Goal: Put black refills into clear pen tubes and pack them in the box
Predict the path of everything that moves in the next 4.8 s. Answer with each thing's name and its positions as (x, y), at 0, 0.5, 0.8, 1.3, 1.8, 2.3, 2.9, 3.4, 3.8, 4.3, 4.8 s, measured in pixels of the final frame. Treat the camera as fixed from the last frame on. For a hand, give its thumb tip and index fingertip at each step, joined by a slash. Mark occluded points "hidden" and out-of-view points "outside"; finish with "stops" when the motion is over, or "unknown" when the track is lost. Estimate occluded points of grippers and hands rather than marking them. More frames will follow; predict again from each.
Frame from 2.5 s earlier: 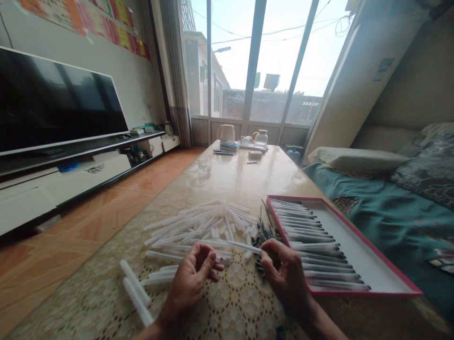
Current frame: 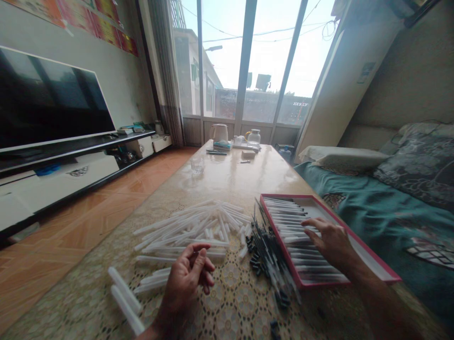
clear pen tube: hidden (241, 217) (240, 217) (227, 246) (216, 260) (204, 255) (186, 248) (186, 247) (215, 260) stops
black pen refill: hidden hidden hidden hidden (267, 238) (260, 228) (232, 244) (231, 245) (220, 261) (211, 261) (211, 260)
left hand: (211, 250)/(209, 248) (205, 249)/(204, 247) (205, 248)/(204, 249) (222, 264)/(225, 250) (217, 258)/(222, 254) (211, 253)/(209, 250) (189, 247)/(190, 244) (191, 247)/(192, 244) (215, 261)/(219, 258) stops
right hand: (305, 228)/(301, 227) (255, 221)/(250, 222) (245, 216)/(247, 209) (253, 245)/(251, 248) (270, 240)/(267, 238) (273, 236)/(270, 238) (260, 253)/(258, 254) (259, 251)/(256, 254) (255, 256)/(249, 263) (252, 262)/(246, 265) (242, 268)/(244, 267)

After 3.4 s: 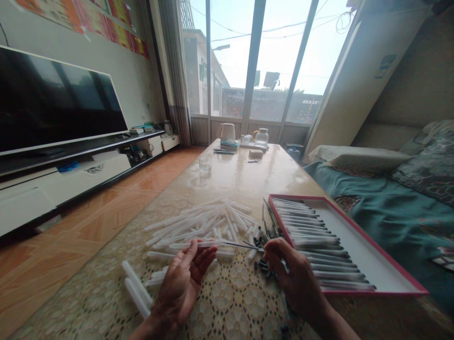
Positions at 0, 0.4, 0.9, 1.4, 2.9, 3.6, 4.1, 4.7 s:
clear pen tube: (195, 245) (224, 259) (219, 259) (220, 258) (223, 261) (223, 261) (221, 259) (224, 263)
black pen refill: (240, 245) (229, 260) (219, 259) (220, 258) (223, 261) (222, 261) (221, 259) (224, 263)
left hand: (199, 244)/(201, 242) (224, 260)/(228, 257) (223, 259)/(226, 258) (223, 258)/(227, 257) (229, 261)/(232, 260) (228, 260)/(231, 259) (228, 260)/(230, 258) (231, 265)/(233, 262)
right hand: (269, 253)/(266, 255) (265, 257)/(259, 264) (261, 263)/(255, 265) (252, 269)/(253, 268) (254, 261)/(255, 282) (253, 262)/(255, 282) (252, 264)/(252, 274) (253, 260)/(253, 280)

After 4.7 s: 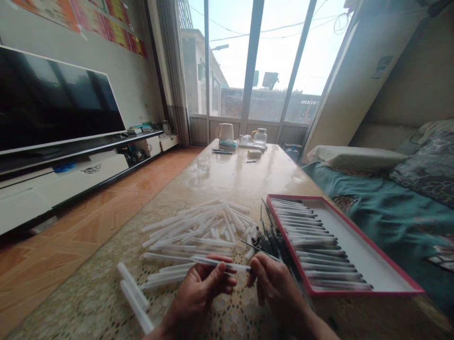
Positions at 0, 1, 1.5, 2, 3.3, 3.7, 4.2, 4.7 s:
clear pen tube: (221, 264) (251, 240) (254, 238) (243, 251) (243, 269) (246, 276) (275, 239) (313, 248)
black pen refill: (221, 264) (251, 240) (254, 238) (243, 251) (243, 269) (246, 276) (275, 239) (313, 248)
clear pen cap: hidden hidden (226, 222) (226, 258) (229, 266) (233, 275) (259, 234) (298, 246)
left hand: (228, 266)/(230, 264) (225, 244)/(231, 241) (229, 227)/(232, 227) (224, 253)/(224, 256) (230, 264)/(229, 267) (235, 277)/(234, 277) (223, 255)/(222, 244) (216, 248)/(213, 248)
right hand: (251, 261)/(251, 281) (265, 254)/(264, 258) (266, 251)/(265, 254) (267, 267)/(263, 266) (254, 273)/(257, 280) (258, 277)/(261, 293) (292, 247)/(287, 247) (327, 247)/(322, 248)

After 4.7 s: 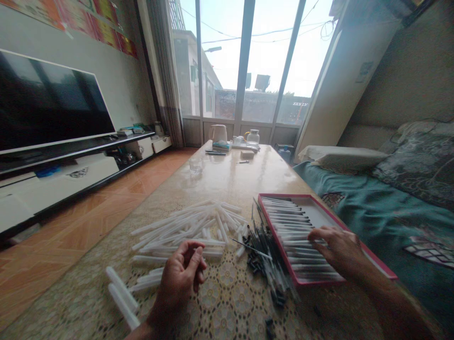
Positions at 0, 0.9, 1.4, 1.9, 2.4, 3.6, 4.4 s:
clear pen tube: hidden (227, 216) (226, 231) (209, 256) (184, 250) (203, 251) (209, 254)
black pen refill: (252, 248) (252, 248) (252, 248) (248, 248) (233, 248) (203, 251) (209, 254)
left hand: (206, 248)/(203, 249) (208, 253)/(207, 252) (220, 259)/(222, 247) (208, 253)/(211, 255) (184, 245)/(187, 247) (202, 251)/(208, 249) (208, 253)/(213, 251)
right hand: (313, 242)/(309, 244) (232, 221)/(234, 222) (246, 238)/(246, 241) (260, 252)/(257, 257) (250, 253)/(250, 262) (256, 263)/(252, 266) (241, 258)/(243, 260)

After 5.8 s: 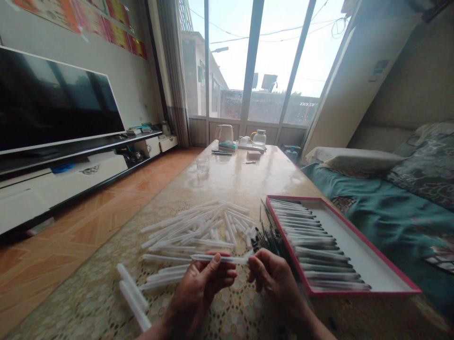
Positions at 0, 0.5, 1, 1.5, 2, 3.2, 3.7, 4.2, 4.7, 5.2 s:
clear pen tube: (220, 259) (220, 258) (219, 258) (221, 258) (220, 258) (265, 237) (266, 233) (247, 262) (240, 265) (239, 270)
black pen refill: (220, 259) (220, 258) (219, 258) (221, 258) (220, 258) (265, 237) (266, 233) (247, 262) (240, 265) (239, 270)
clear pen cap: (248, 255) (248, 255) (248, 255) (248, 255) (248, 255) (248, 255) (252, 254) (221, 260) (221, 262) (225, 268)
left hand: (222, 256)/(227, 256) (221, 254)/(227, 256) (223, 255)/(227, 257) (223, 255)/(228, 256) (222, 253)/(227, 256) (239, 290)/(244, 278) (250, 258)/(254, 257) (222, 255)/(219, 263) (224, 257)/(220, 267) (228, 267)/(223, 272)
right hand: (251, 256)/(252, 273) (252, 256)/(251, 275) (248, 259)/(249, 268) (250, 258)/(253, 279) (250, 259)/(249, 271) (269, 244)/(266, 251) (271, 242)/(268, 250) (263, 269)/(253, 268) (255, 271)/(250, 272) (249, 274)/(251, 280)

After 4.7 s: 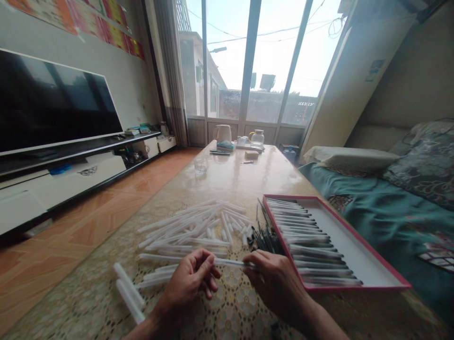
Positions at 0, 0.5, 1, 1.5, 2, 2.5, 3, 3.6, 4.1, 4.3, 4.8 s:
clear pen tube: (235, 263) (234, 268) (237, 269) (299, 247) (322, 278) (317, 272) hidden hidden hidden hidden hidden
black pen refill: (235, 263) (234, 268) (237, 269) (299, 247) (322, 278) (317, 272) hidden hidden hidden hidden hidden
clear pen cap: (217, 261) (220, 267) (223, 267) (283, 246) (307, 277) (303, 271) hidden hidden hidden hidden hidden
clear pen tube: hidden hidden hidden hidden hidden hidden (241, 216) (241, 218) (244, 217) (237, 240) (225, 265)
left hand: (219, 255)/(216, 265) (223, 265)/(219, 271) (225, 267)/(225, 267) (220, 257)/(220, 255) (219, 255)/(219, 256) (215, 254)/(214, 257) (209, 250)/(208, 254) (213, 250)/(212, 256) (214, 253)/(213, 258) (221, 260)/(222, 255) (225, 264)/(225, 261)
right hand: (250, 269)/(246, 270) (245, 272)/(246, 278) (248, 273)/(250, 282) (310, 246)/(308, 250) (333, 279)/(329, 284) (312, 266)/(307, 269) (253, 220)/(253, 220) (254, 221)/(254, 218) (261, 223)/(258, 224) (261, 243)/(258, 247) (255, 264)/(252, 269)

